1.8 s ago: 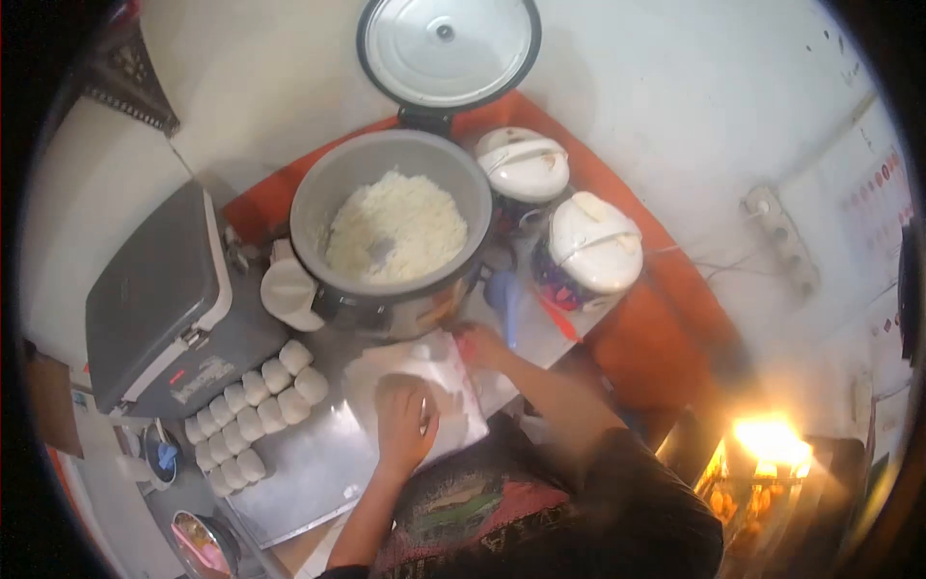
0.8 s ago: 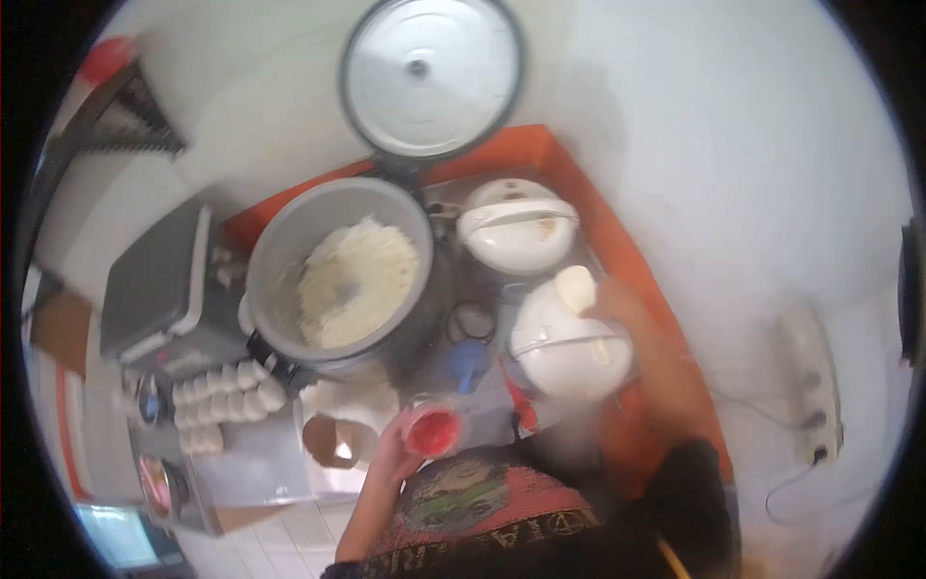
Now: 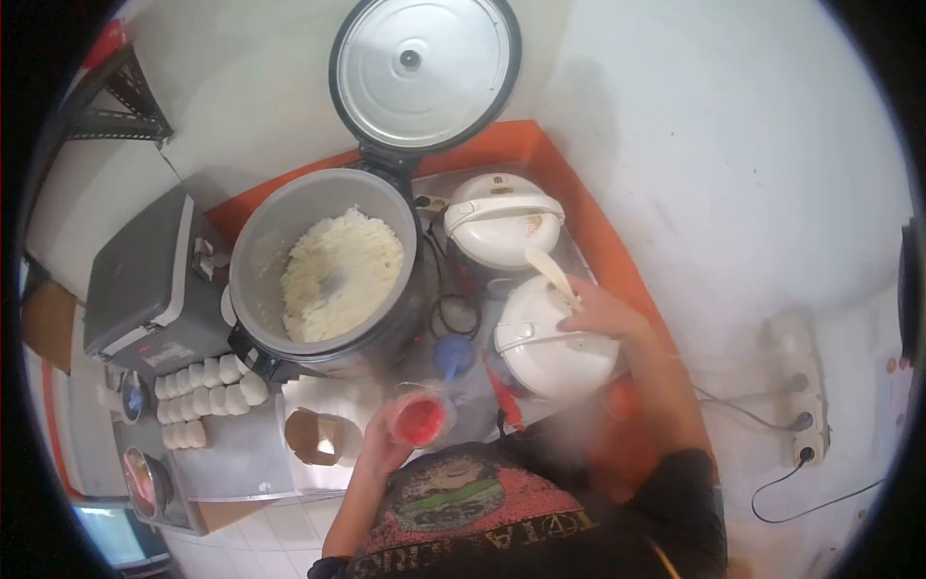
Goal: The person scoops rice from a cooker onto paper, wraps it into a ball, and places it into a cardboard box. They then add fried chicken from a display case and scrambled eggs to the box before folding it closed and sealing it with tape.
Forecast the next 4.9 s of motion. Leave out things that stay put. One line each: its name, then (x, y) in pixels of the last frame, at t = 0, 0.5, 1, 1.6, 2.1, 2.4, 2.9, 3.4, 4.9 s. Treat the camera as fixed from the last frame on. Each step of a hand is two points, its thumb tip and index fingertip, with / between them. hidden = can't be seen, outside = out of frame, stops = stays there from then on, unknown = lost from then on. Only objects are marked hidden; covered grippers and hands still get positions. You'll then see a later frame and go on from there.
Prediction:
red plastic-lined cup mold: (420, 418) (432, 416) (464, 384) (507, 388) (510, 386) (510, 386) (509, 344) (559, 314) (550, 322)
cream rice paddle: (550, 272) (541, 289) (750, 263) (592, 348) (578, 353) (578, 362) (584, 366) (577, 338) (585, 336)
white lid of small rice cooker: (556, 339) (559, 336) (668, 304) stops
left hand: (390, 401)/(419, 394) (406, 394)/(437, 389) (439, 373)/(463, 365) (499, 384)/(511, 366) (503, 382)/(520, 366) (503, 383)/(517, 368) (514, 352)/(499, 329) (552, 309)/(563, 309) (553, 308)/(550, 304)
right hand: (558, 321)/(551, 296) (552, 319)/(565, 306) (723, 288)/(731, 274) (616, 355)/(617, 359) (580, 360)/(589, 367) (573, 356)/(575, 370) (586, 358)/(584, 374) (564, 383)/(567, 367) (582, 366)/(576, 367)

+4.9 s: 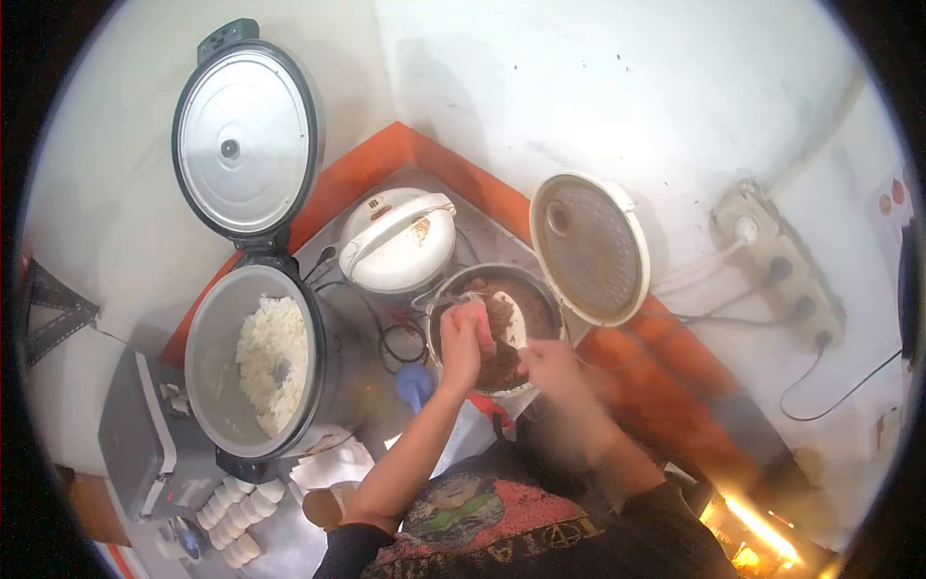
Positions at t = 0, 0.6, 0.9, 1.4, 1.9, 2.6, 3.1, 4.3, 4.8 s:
red plastic-lined cup mold: (473, 323) (462, 329) (468, 331) (437, 328) (370, 461) (297, 537) (303, 525) (313, 540) (314, 537)
cream rice paddle: (512, 323) (473, 348) (485, 332) (699, 274) (468, 358) (533, 350) (384, 461) (361, 482) (355, 498)
white lid of small rice cooker: (587, 249) (587, 249) (587, 249) (590, 249) (490, 322) (487, 331) stops
left hand: (464, 310)/(465, 304) (441, 315)/(470, 308) (437, 314)/(462, 300) (407, 338)/(428, 310) (339, 469)/(352, 443) (282, 547)/(282, 527) (310, 533)/(285, 518) (292, 545)/(296, 528) (294, 544)/(296, 527)
right hand: (523, 354)/(519, 355) (493, 399)/(492, 375) (509, 385)/(505, 360) (634, 301)/(653, 271) (495, 390)/(486, 357) (464, 418)/(450, 402) (354, 527)/(345, 513) (332, 519)/(341, 516) (330, 530)/(339, 527)

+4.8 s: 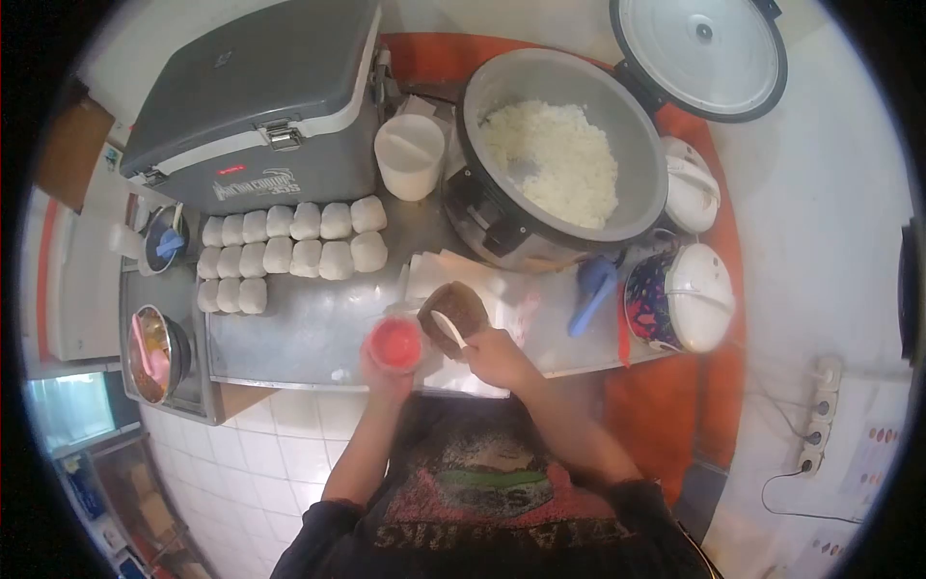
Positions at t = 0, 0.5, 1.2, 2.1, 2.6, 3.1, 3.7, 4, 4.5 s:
brown cardboard takeaway box: (453, 318) (453, 318) (453, 318) (459, 320) (448, 321) (476, 347) (480, 530) (495, 575) (516, 564)
red plastic-lined cup mold: (395, 343) (390, 338) (536, 346) (558, 323) (565, 320) stops
cream rice paddle: (449, 329) (471, 318) (553, 306) stops
left hand: (366, 338)/(387, 319) (365, 338)/(384, 319) (524, 327)/(539, 321) (485, 337)/(470, 314) (438, 306)/(442, 289) (460, 353)/(461, 346) (485, 528)/(490, 521) (496, 578)/(493, 572) (516, 575)/(515, 568)
right hand: (464, 351)/(469, 353) (499, 349)/(498, 354) (570, 342)/(569, 333) (577, 335)/(572, 328) (536, 358)/(533, 348) (460, 415)/(486, 406) (450, 546)/(503, 559) outside (493, 576)/(514, 575)

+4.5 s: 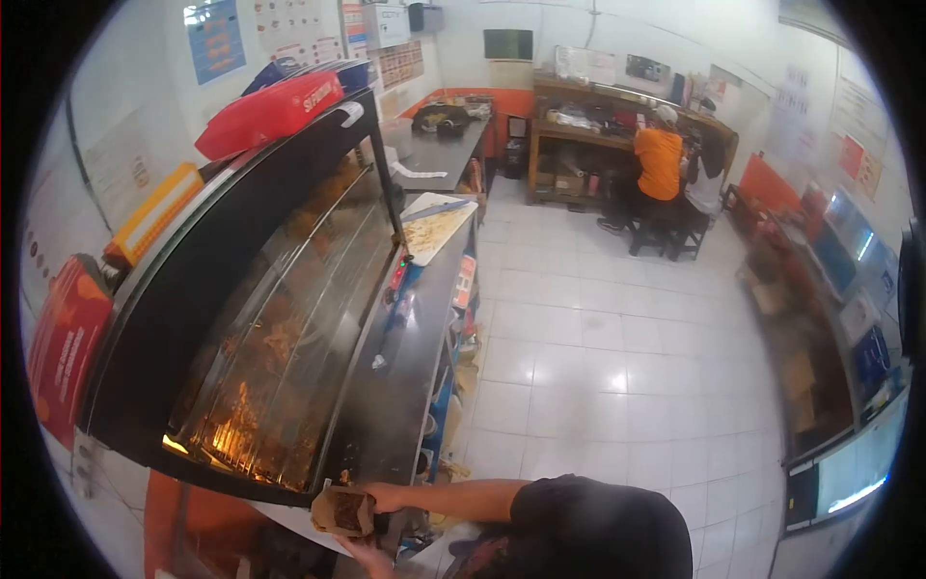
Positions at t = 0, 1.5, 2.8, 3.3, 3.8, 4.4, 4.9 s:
sliding glass display door: (260, 369) (260, 369) (260, 369) (260, 369) (260, 369) (283, 353) (315, 297)
left hand: (332, 535)/(342, 514) (435, 411)/(423, 409) (443, 261)/(438, 251) (409, 358)/(401, 351) (347, 411)/(323, 407) (295, 402)/(262, 411) (359, 478)/(333, 465)
right hand: (370, 512)/(350, 495) (439, 254)/(439, 251) (453, 275)/(443, 274) (385, 314)/(364, 335) (335, 335)/(323, 325) (223, 428)/(199, 422) (174, 375)/(160, 347)

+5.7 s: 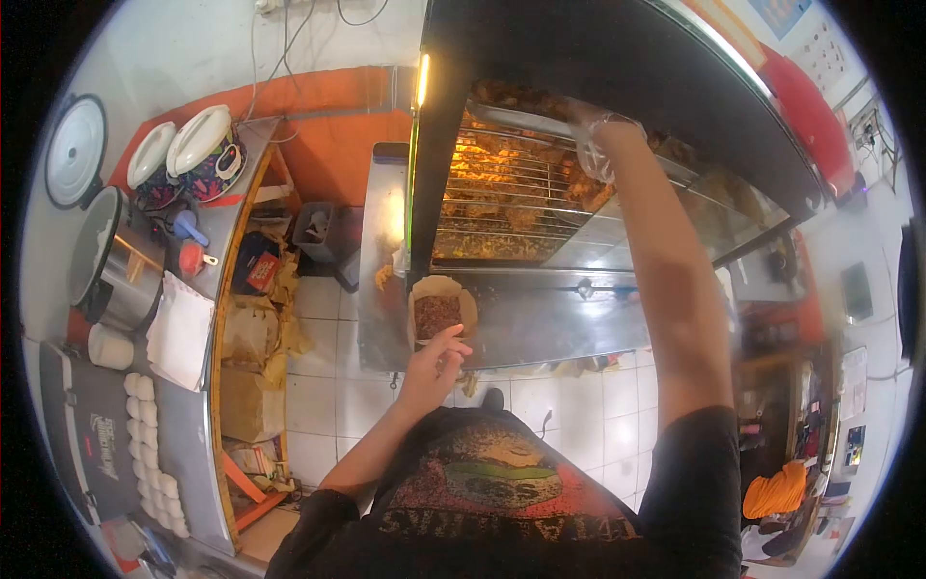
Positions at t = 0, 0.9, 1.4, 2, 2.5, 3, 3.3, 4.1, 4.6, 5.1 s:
sliding glass display door: (658, 224) (658, 224) (658, 224) (658, 224) (658, 224) (658, 224) (658, 224) (658, 224) (624, 234) (547, 216)
fried chicken piece: hidden (592, 164) (457, 285) (439, 317) (439, 317) (439, 317) (439, 317) (439, 317) hidden hidden
left hand: (459, 355)/(458, 327) (427, 356)/(427, 333) (369, 344)/(366, 328) (387, 345)/(385, 330) (388, 337)/(389, 323) (389, 330)/(386, 313) (451, 352)/(464, 336) (581, 348)/(598, 333) (581, 251)/(596, 231) (514, 255)/(521, 218)
right hand: (559, 82)/(583, 55) (604, 150)/(606, 147) (444, 281)/(450, 272) (444, 290)/(450, 282) (464, 297)/(467, 291) (481, 293)/(481, 283) (487, 369)/(472, 349) (599, 382)/(596, 375) (692, 323)/(690, 323) (700, 256)/(699, 254)

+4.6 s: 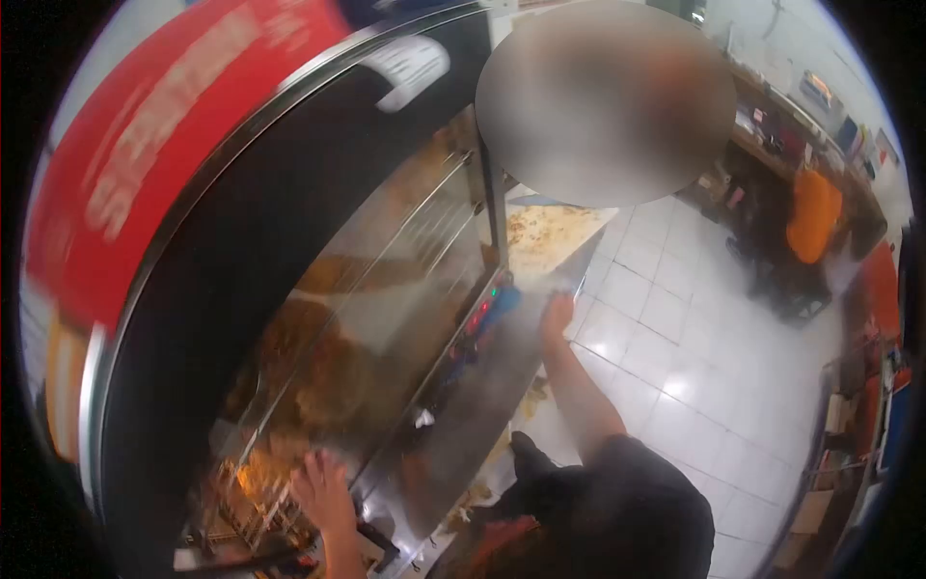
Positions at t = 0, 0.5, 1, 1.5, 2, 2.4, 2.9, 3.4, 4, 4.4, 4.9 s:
brown cardboard takeaway box: (353, 553) (353, 553) (348, 550) (342, 547) (341, 559) (367, 568) (434, 508) (559, 349) (659, 155) (683, 113) (632, 90)
sliding glass display door: (354, 398) (308, 447) (268, 440) (268, 440) (268, 440) (268, 440) (268, 440) (268, 440) hidden hidden hidden
fried chicken piece: hidden hidden hidden hidden hidden (367, 537) (419, 477) (516, 350) (638, 183) (667, 139) (622, 116)
white printed order label: (408, 69) (408, 69) (408, 69) (408, 69) (408, 69) (408, 69) (408, 69) (553, 151) (676, 189) (659, 144) (642, 107)
left hand: (338, 471)/(321, 454) (306, 535)/(274, 525) (338, 538)/(279, 532) (356, 551)/(305, 528) (356, 554)/(314, 529) (402, 550)/(365, 522) (483, 522)/(450, 498) (586, 382)/(562, 365) (667, 185)/(650, 165) (686, 138)/(668, 112) (641, 109)/(618, 94)
right hand: (556, 293)/(557, 290) (493, 219)/(493, 215) (468, 360)/(464, 357) (383, 556)/(364, 542) (381, 577)/(354, 548) (404, 559)/(383, 540) (490, 200)/(491, 179) (569, 151)/(564, 129) (679, 193)/(670, 183) (692, 129)/(681, 134) (641, 97)/(630, 104)

